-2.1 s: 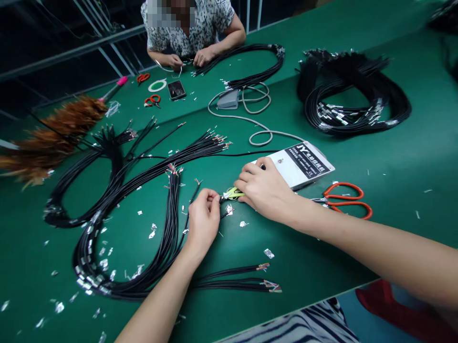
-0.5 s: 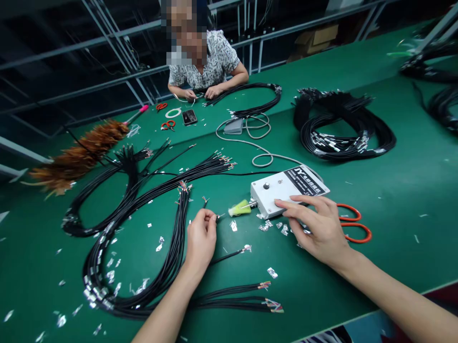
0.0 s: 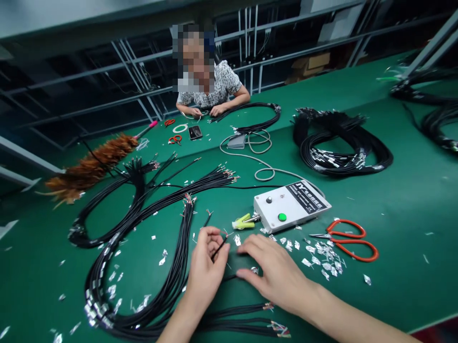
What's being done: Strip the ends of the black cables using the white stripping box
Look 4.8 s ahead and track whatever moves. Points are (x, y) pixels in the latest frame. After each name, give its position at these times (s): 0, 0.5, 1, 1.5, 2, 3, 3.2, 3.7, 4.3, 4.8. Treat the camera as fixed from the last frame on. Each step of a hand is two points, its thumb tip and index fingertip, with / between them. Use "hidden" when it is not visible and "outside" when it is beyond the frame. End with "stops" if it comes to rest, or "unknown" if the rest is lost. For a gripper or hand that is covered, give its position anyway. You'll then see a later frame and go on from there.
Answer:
black cable: (210, 259) (200, 243) stops
left hand: (225, 242)/(221, 236) (160, 238)/(167, 237) (200, 251)/(203, 249) (239, 269)/(246, 273) (238, 269)/(243, 272) (237, 270)/(239, 276) (237, 268)/(239, 274) (236, 275)/(244, 280) (236, 265)/(233, 270) (246, 269)/(249, 257)
right hand: (240, 269)/(238, 256) (253, 284)/(252, 294) (280, 274)/(276, 282) (260, 267)/(252, 261) (259, 274)/(242, 265) (241, 262)/(244, 270) (239, 263)/(241, 268) (254, 264)/(252, 274) (243, 264)/(243, 272) (239, 264)/(244, 270)

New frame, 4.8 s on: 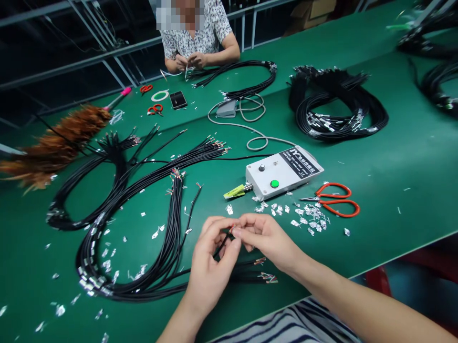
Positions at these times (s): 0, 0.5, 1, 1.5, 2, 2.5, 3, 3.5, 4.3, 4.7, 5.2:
black cable: (218, 250) (218, 239) (214, 232) (202, 217) (205, 212) (205, 212) (199, 218) (196, 220) (187, 221) stops
black cable: hidden hidden hidden (229, 257) (229, 257) (229, 257) (229, 257) (229, 257) (230, 262) (225, 258) (211, 256)
left hand: (238, 236)/(240, 224) (230, 226)/(231, 233) (229, 220)/(228, 227) (220, 202)/(216, 208) (222, 198)/(221, 203) (222, 197)/(221, 203) (218, 200)/(216, 206) (200, 218)/(203, 214) (234, 258)/(243, 261) (233, 251)/(236, 261) (217, 247)/(213, 247)
right hand: (231, 232)/(235, 236) (243, 222)/(241, 229) (239, 213)/(238, 219) (241, 189)/(240, 190) (241, 187)/(244, 194) (272, 183)/(267, 182) (285, 193)/(280, 199) (256, 268)/(246, 267) (283, 223)/(267, 217) (270, 236)/(255, 236) (204, 268)/(197, 273)

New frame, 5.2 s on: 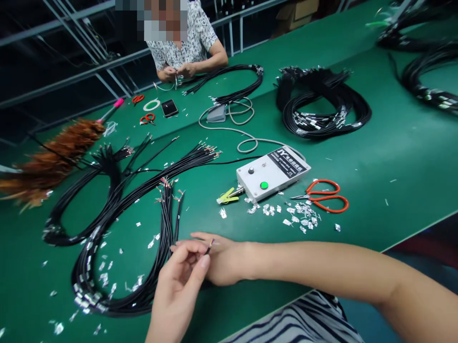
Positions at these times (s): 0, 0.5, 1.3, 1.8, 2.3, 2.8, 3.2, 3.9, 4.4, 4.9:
black cable: (195, 264) (205, 253) (198, 257) (204, 259) (199, 258) (201, 256) (201, 258) (203, 257) (208, 251) (210, 253)
left hand: (208, 253)/(206, 254) (222, 242)/(221, 251) (218, 233)/(214, 232) (234, 241)/(226, 248) (228, 237)/(220, 245) (227, 238)/(221, 245) (228, 239)/(223, 252) (226, 241)/(222, 249) (230, 235)/(229, 235) (222, 239)/(227, 241)
right hand: (201, 275)/(194, 280) (278, 241)/(254, 227) (246, 220)/(245, 226) (230, 235)/(228, 233) (224, 235)/(226, 238) (221, 235)/(224, 240) (214, 232)/(220, 240) (220, 239)/(220, 238) (222, 237)/(227, 243) (230, 231)/(230, 242)

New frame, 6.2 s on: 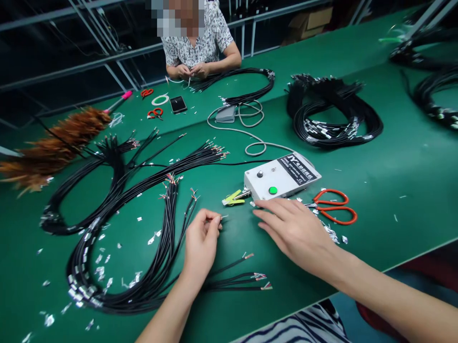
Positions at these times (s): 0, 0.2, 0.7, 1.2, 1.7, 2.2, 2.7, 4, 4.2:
black cable: (203, 232) (201, 227) (204, 221) (207, 227) (201, 225) (203, 221) (203, 221) (165, 222) (165, 220)
left hand: (223, 216)/(220, 222) (222, 208)/(218, 215) (225, 201)/(220, 208) (226, 209)/(224, 217) (216, 208)/(219, 213) (219, 205)/(221, 210) (220, 204)/(223, 209) (176, 221)/(180, 221) (180, 229)/(182, 229)
right hand: (263, 219)/(255, 213) (241, 198)/(236, 196) (238, 193)/(239, 197) (225, 210)/(229, 213) (238, 202)/(239, 196) (239, 194)/(243, 199) (239, 197)/(240, 199) (262, 289)/(246, 295) (263, 296)/(245, 306)

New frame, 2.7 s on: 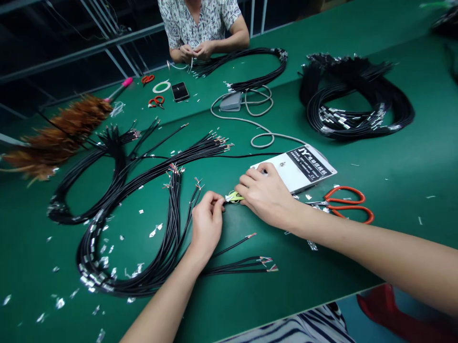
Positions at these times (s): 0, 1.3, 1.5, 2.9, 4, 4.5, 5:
black cable: (204, 216) (165, 216) (165, 214) hidden hidden hidden hidden
black cable: (226, 250) (226, 250) (226, 250) (200, 260) (194, 267) (203, 252) (214, 243)
left hand: (222, 199)/(224, 204) (177, 215)/(181, 215) (180, 224)/(182, 223) (216, 246)/(220, 251) (212, 245)/(213, 250) (223, 228)/(222, 231) (228, 225)/(227, 231)
right hand: (242, 193)/(242, 194) (263, 289)/(246, 293) (264, 295)/(245, 304) (242, 238)/(231, 228) (214, 241)/(215, 243) (220, 236)/(226, 241) (229, 235)/(232, 224)

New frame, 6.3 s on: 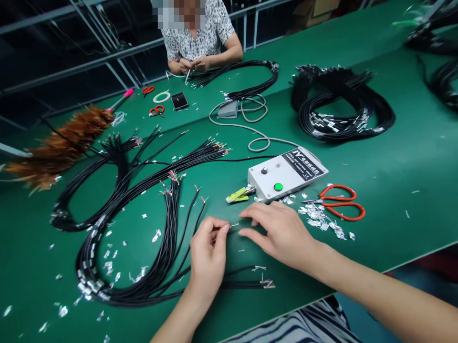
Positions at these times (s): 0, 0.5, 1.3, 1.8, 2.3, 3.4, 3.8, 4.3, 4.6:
black cable: (214, 238) (208, 226) (207, 216) (206, 216) (207, 216) (212, 250) (211, 246) (160, 215) hidden
black cable: (235, 272) (235, 272) (235, 272) (235, 272) (235, 272) (235, 272) (235, 272) (235, 272) (233, 252)
left hand: (227, 225)/(230, 229) (225, 212)/(223, 217) (224, 200)/(223, 205) (224, 199)/(222, 204) (224, 200)/(223, 204) (230, 237)/(225, 240) (224, 234)/(220, 237) (168, 199)/(162, 203) (243, 250)/(250, 255)
right hand: (237, 227)/(237, 221) (242, 200)/(242, 195) (242, 189)/(245, 194) (243, 192)/(243, 192) (288, 205)/(286, 209) (226, 223)/(228, 227) (245, 217)/(245, 224) (268, 251)/(267, 260) (261, 236)/(258, 244)

